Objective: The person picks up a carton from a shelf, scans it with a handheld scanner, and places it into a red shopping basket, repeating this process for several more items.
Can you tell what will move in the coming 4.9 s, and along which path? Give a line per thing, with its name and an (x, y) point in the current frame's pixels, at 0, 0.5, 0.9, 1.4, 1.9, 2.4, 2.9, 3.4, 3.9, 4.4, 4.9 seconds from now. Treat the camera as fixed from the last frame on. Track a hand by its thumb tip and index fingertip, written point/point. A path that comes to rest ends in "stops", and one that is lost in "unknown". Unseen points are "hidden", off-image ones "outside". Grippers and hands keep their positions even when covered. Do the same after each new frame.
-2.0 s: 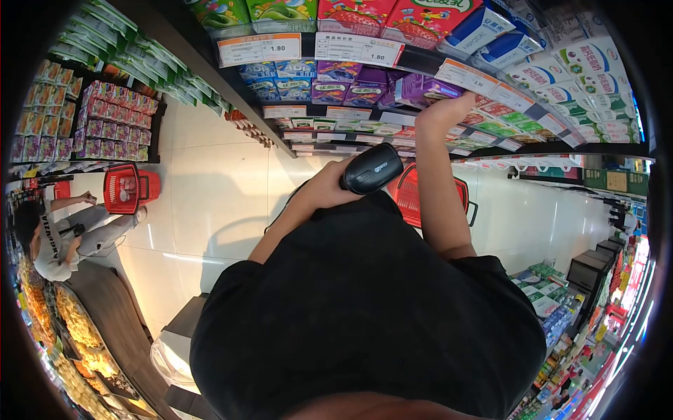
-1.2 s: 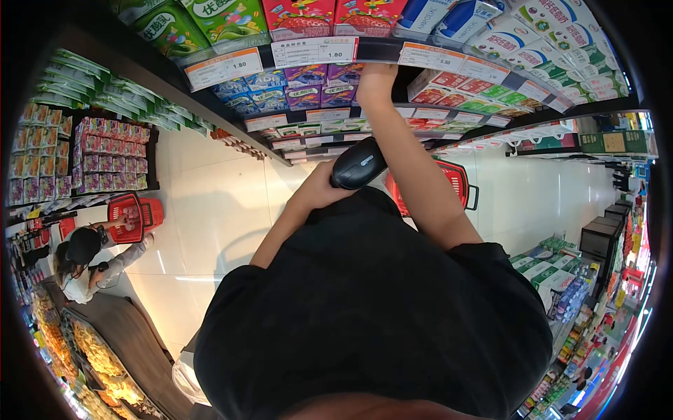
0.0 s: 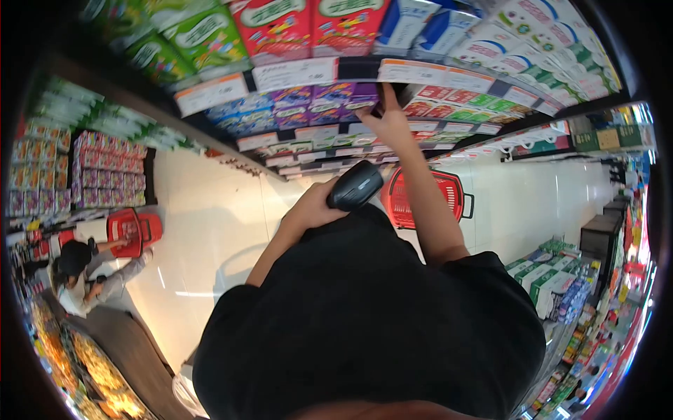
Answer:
black handheld barcode scanner: (355, 186) (347, 168) (385, 163) (429, 160) (383, 159) (333, 170) (325, 168) (363, 158) (361, 172) (384, 176) (379, 177)
blue and white yogurt carton: (403, 25) (403, 25) (403, 25) (403, 25) (447, 54) (406, 162) (394, 170) (408, 169) (400, 163) (406, 154) (404, 152)
left hand: (347, 212)/(350, 182) (357, 193)/(351, 174) (388, 188)/(388, 156) (431, 179)/(428, 156) (386, 179)/(380, 158) (324, 192)/(320, 154) (304, 168)/(326, 144) (349, 165)/(371, 165) (351, 186)/(363, 191) (380, 204)/(386, 190) (376, 207)/(376, 205)
right hand: (361, 110)/(380, 79) (421, 123)/(443, 108) (465, 107)/(480, 102) (421, 37)/outside (490, 70)/(496, 14) (434, 149)/(405, 135) (415, 162)/(398, 151) (420, 161)/(409, 151) (404, 168)/(402, 150) (411, 170)/(410, 143) (406, 167)/(408, 138)

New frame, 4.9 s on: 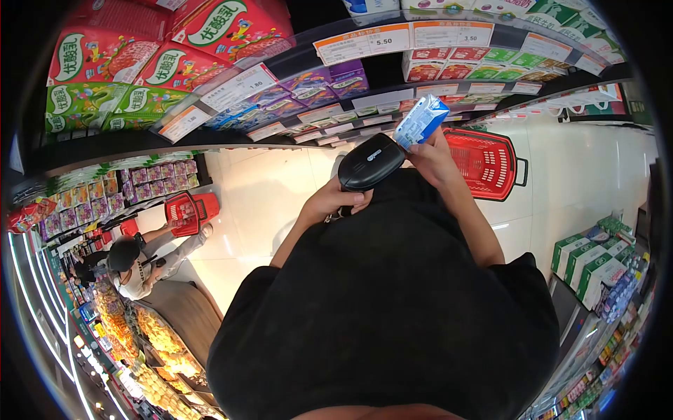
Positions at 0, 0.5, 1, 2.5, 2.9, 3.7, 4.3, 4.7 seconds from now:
blue and white yogurt carton: (421, 123) (428, 119) (426, 121) outside outside stops
left hand: (363, 199)/(371, 193) (370, 194)/(387, 177) (370, 188)/(383, 177) (357, 190)/(371, 175) (357, 187)/(369, 174) (365, 180)/(380, 172) (367, 182)/(379, 172) (367, 181)/(381, 166)
right hand: (409, 146)/(415, 110) (419, 142)/(423, 108) (426, 140)/(421, 103) (234, 5)/outside outside (431, 63)/(472, 55) (426, 51)/(442, 43) (419, 51)/(438, 42)

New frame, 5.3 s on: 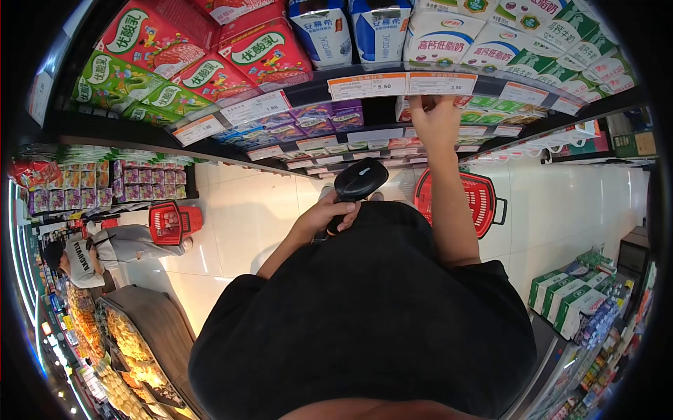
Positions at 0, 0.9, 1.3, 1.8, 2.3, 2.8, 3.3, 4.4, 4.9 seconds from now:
black handheld barcode scanner: (361, 181) (358, 180) (353, 182) (353, 182) (368, 154) (415, 127) (384, 170) (356, 177) (368, 179)
white low-fat milk carton: outside outside outside outside outside outside outside (484, 151) (432, 166)
left hand: (353, 206)/(367, 195) (353, 205)/(365, 195) (349, 207)/(362, 194) (347, 205)/(360, 195) (370, 185)/(374, 158) (414, 164)/(416, 113) (380, 207)/(384, 159) (361, 208)/(363, 195) (364, 209)/(368, 166)
right hand: (411, 92)/(428, 85) (398, 82)/(447, 71) (404, 89)/(441, 79) (449, 114)/(478, 106) (453, 116)/(477, 98) (476, 124)/(487, 111) unknown

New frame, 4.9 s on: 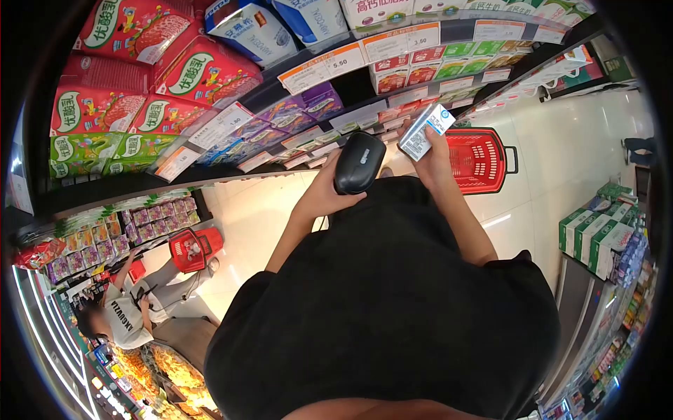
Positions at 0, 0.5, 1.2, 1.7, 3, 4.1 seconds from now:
white low-fat milk carton: (426, 131) (408, 135) (425, 142) stops
left hand: (363, 194)/(355, 149) (352, 199)/(353, 166) (360, 201)/(356, 153) (357, 193)/(341, 139) (363, 189)/(351, 143) (360, 189)/(349, 145)
right hand: (431, 126)/(416, 114) (428, 126)/(397, 119) (450, 123)/(422, 122) (452, 125)/(426, 116) (457, 126)/(431, 116) (455, 127)/(433, 115)

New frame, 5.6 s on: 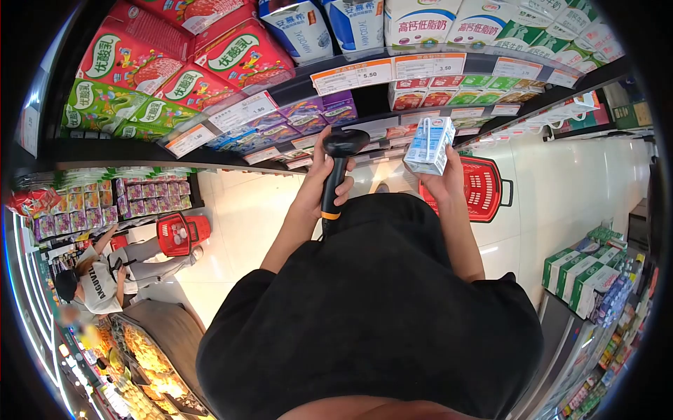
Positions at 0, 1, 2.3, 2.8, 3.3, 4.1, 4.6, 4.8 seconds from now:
black handheld barcode scanner: (343, 149) (334, 148) (340, 158) (335, 160) (340, 161) (344, 155) (358, 154) (346, 141)
blue and white yogurt carton: (354, 23) (354, 23) (354, 23) (354, 23) (342, 19) (418, 155) (412, 136) (408, 125)
white low-fat milk carton: (429, 145) (499, 77) outside outside stops
left hand: (329, 159)/(327, 127) (349, 172)/(323, 123) (356, 189)/(334, 139) (350, 187)/(328, 141) (355, 191)/(337, 143) (336, 174)/(328, 139) (352, 179)/(355, 134) (340, 162)/(341, 120)
right hand: (448, 146)/(428, 131) (464, 104)/(579, 60) unknown

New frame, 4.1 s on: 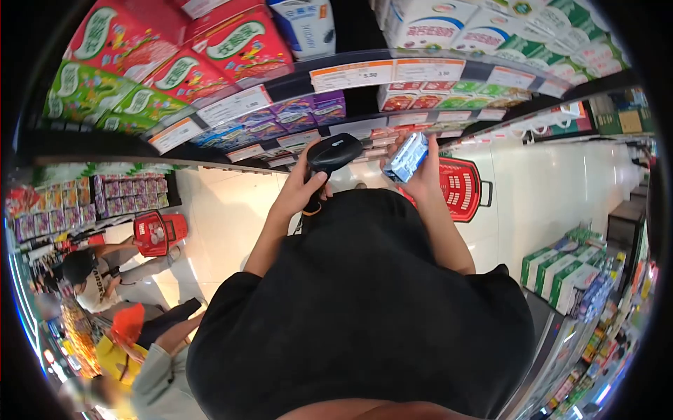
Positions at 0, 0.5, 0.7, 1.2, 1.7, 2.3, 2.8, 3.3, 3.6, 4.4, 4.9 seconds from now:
black handheld barcode scanner: (333, 154) (348, 154) (337, 140) (338, 131) (320, 142) (301, 157) (324, 161) (371, 158) (349, 148) (318, 155) (311, 159)
blue and white yogurt carton: (406, 156) (400, 136) (396, 125) (393, 122) (397, 133) (388, 149) (378, 44) (324, 32) stops
left hand: (325, 174)/(317, 138) (341, 179)/(345, 134) (330, 162)/(332, 119) (322, 152)/(328, 109) (305, 163)/(316, 119) (288, 173)/(296, 133) (311, 180)/(320, 138) (368, 181)/(363, 135) (345, 172)/(338, 130) (312, 177)/(308, 135) (306, 180)/(303, 139)
right hand: (431, 134)/(406, 132) (413, 117)/(412, 112) (414, 106)/(412, 105) (415, 103)/(417, 100) (416, 120)/(418, 115) (410, 138)/(409, 132) (321, 61)/(370, 6) (356, 25)/outside (312, 23)/outside outside outside

